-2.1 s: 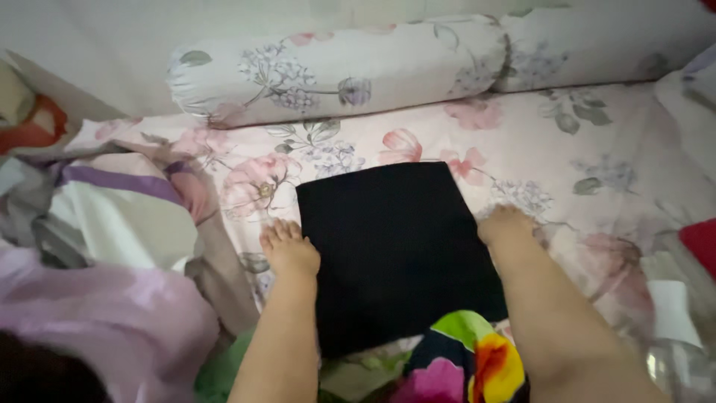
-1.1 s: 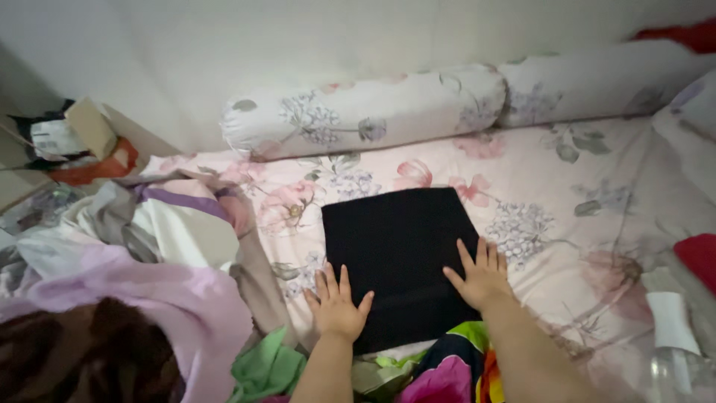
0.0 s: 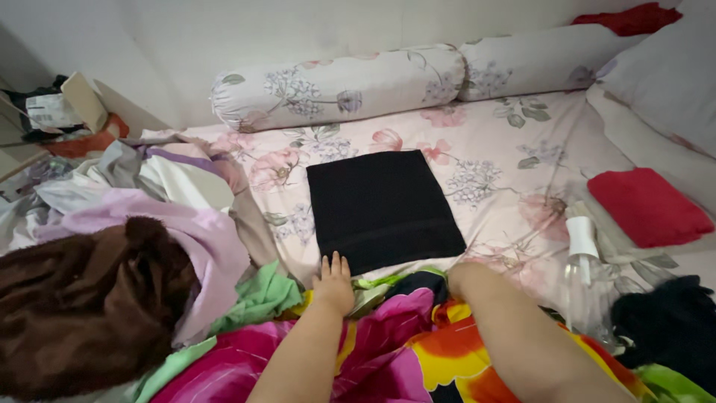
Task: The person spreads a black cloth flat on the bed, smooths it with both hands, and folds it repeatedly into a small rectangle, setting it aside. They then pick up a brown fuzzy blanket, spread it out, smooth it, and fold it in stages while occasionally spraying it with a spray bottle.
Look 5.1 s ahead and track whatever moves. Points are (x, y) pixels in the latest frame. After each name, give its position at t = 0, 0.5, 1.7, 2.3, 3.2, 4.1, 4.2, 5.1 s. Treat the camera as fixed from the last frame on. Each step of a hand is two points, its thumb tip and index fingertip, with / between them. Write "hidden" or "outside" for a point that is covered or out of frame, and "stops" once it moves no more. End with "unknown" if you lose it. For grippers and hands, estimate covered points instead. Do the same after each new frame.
clear spray bottle with white top: (585, 274) (585, 274) (388, 236) (465, 201) (376, 210) (507, 222) (519, 229) (504, 238)
left hand: (346, 283)/(342, 255) (361, 280)/(349, 257) (287, 249)/(289, 245) (309, 245)/(309, 244) (314, 246)/(316, 247) (330, 261)/(315, 255) (329, 260)/(312, 254) (323, 256)/(325, 245)
right hand: (449, 288)/(447, 284) (505, 234)/(524, 214) (388, 252)/(383, 232) (456, 217)/(465, 200) (383, 227)/(388, 209) (490, 223)/(509, 202) (473, 220)/(485, 221) (449, 238)/(449, 227)

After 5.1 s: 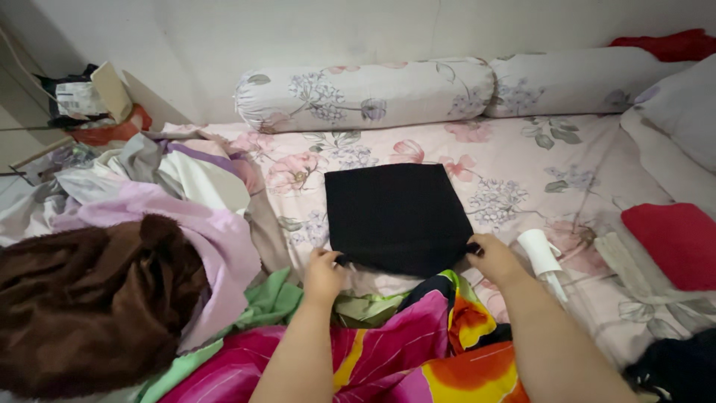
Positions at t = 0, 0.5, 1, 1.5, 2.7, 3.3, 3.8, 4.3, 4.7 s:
black cloth: (397, 218) (404, 241) (394, 240) (386, 231) (391, 226) stops
left hand: (336, 265)/(339, 253) (329, 278)/(326, 271) (333, 265)/(330, 249) (331, 250)/(326, 229) (380, 259)/(371, 232) (386, 251)/(380, 224) (346, 233)/(328, 214) (401, 257)/(394, 229) (401, 256)/(394, 229)
right hand: (468, 256)/(469, 245) (507, 251)/(492, 246) (463, 256)/(461, 236) (450, 241)/(448, 219) (378, 262)/(380, 232) (387, 263)/(379, 234) (447, 225)/(460, 208) (423, 243)/(421, 233) (425, 238)/(425, 237)

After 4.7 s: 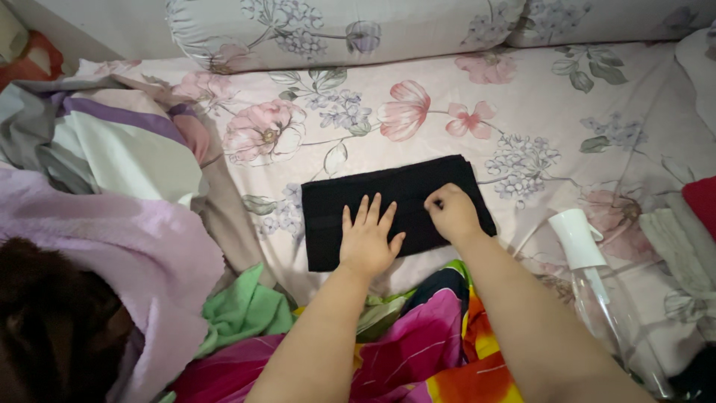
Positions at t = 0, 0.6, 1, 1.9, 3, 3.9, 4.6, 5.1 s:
black cloth: (397, 208) (397, 208) (397, 208) (363, 207) (362, 213) (396, 211) stops
clear spray bottle with white top: (599, 285) (599, 285) (599, 285) (599, 285) (599, 285) (559, 217) (475, 197) (564, 186)
left hand: (403, 236)/(393, 201) (394, 238)/(375, 194) (369, 220)/(342, 183) (356, 193)/(364, 185) (359, 211)/(355, 185) (354, 230)/(327, 205) (251, 215)/(250, 215) (314, 217)/(297, 218)
right hand: (430, 207)/(430, 207) (410, 203)/(414, 172) (421, 198)/(433, 168) (403, 215)/(401, 190) (384, 264)/(371, 212) (544, 228)/(570, 207) (463, 213)/(459, 190) (542, 196)/(582, 153)

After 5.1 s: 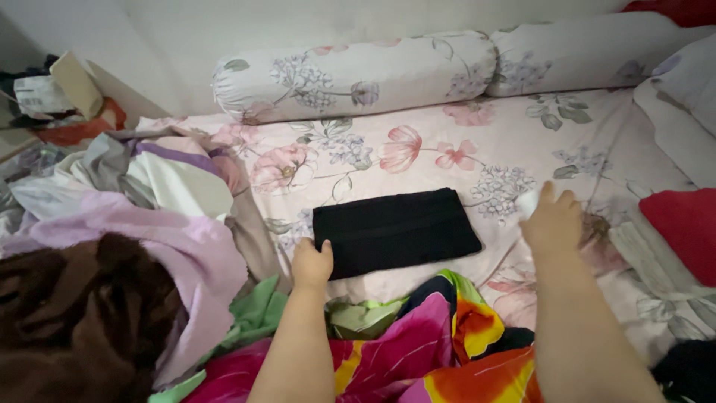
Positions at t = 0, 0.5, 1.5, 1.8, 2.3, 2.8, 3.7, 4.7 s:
black cloth: (395, 232) (394, 229) (367, 232) (368, 234) (359, 236) (359, 236) (386, 242) (367, 248)
clear spray bottle with white top: (531, 208) (550, 267) stops
left hand: (326, 242)/(312, 243) (327, 238)/(315, 210) (379, 238)/(374, 224) (379, 247)/(377, 225) (396, 250)/(390, 222) (396, 263)/(379, 231) (356, 220)/(370, 219) (368, 245)/(346, 218)
right hand: (521, 220)/(549, 183) (456, 218)/(466, 219) (384, 266)/(383, 248) (396, 245)/(400, 216) (403, 241)/(398, 211) (385, 228)/(374, 206) (390, 233)/(385, 176) (372, 243)/(372, 213)

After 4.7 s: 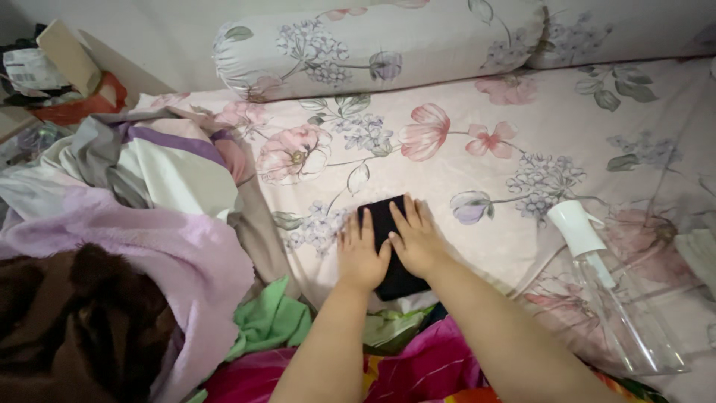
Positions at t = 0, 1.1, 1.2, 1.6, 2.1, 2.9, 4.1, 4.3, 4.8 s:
black cloth: (386, 244) (433, 249) (427, 257) (413, 261) (410, 259) (400, 265) outside outside outside
left hand: (387, 240)/(364, 209) (394, 245)/(408, 206) (396, 246)/(401, 210) (394, 249)/(389, 221) (369, 237)/(360, 235) (370, 240)/(344, 241) outside outside outside
right hand: (391, 237)/(393, 204) (442, 242)/(446, 204) (441, 247)/(464, 209) (406, 279)/(400, 245) (443, 240)/(449, 222) (422, 242)/(441, 234) outside outside outside

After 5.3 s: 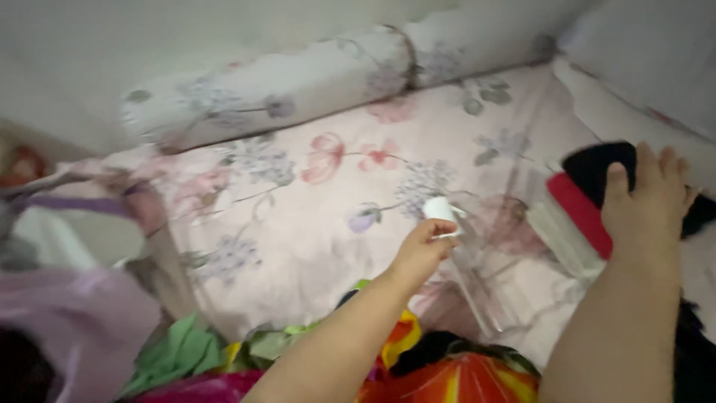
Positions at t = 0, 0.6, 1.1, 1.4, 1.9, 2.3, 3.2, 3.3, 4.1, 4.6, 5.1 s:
black cloth: (610, 174) hidden hidden hidden hidden hidden (497, 197) (497, 197) (497, 197) hidden hidden
brown fuzzy blanket: (22, 364) outside (48, 293) (267, 280) (320, 258) (311, 250) (311, 277) (286, 284) (304, 309) (341, 311) (322, 312)
left hand: (453, 243)/(455, 229) (58, 286)/outside (96, 300)/(95, 266) (191, 332)/(164, 274) (261, 334)/(233, 264) (240, 285)/(232, 263) (268, 303)/(262, 287) (288, 301)/(276, 282) (234, 324)/(236, 302) (187, 284)/(186, 254) (272, 336)/(275, 310)
right hand: (612, 169)/(641, 148) (378, 262)/(381, 228) (253, 291)/(246, 238) (320, 281)/(307, 248) (339, 280)/(340, 267) (346, 220)/(354, 198) (320, 237)/(325, 235) (296, 267)/(288, 253) (331, 293)/(305, 268) (386, 231)/(388, 179) (298, 300)/(274, 272)

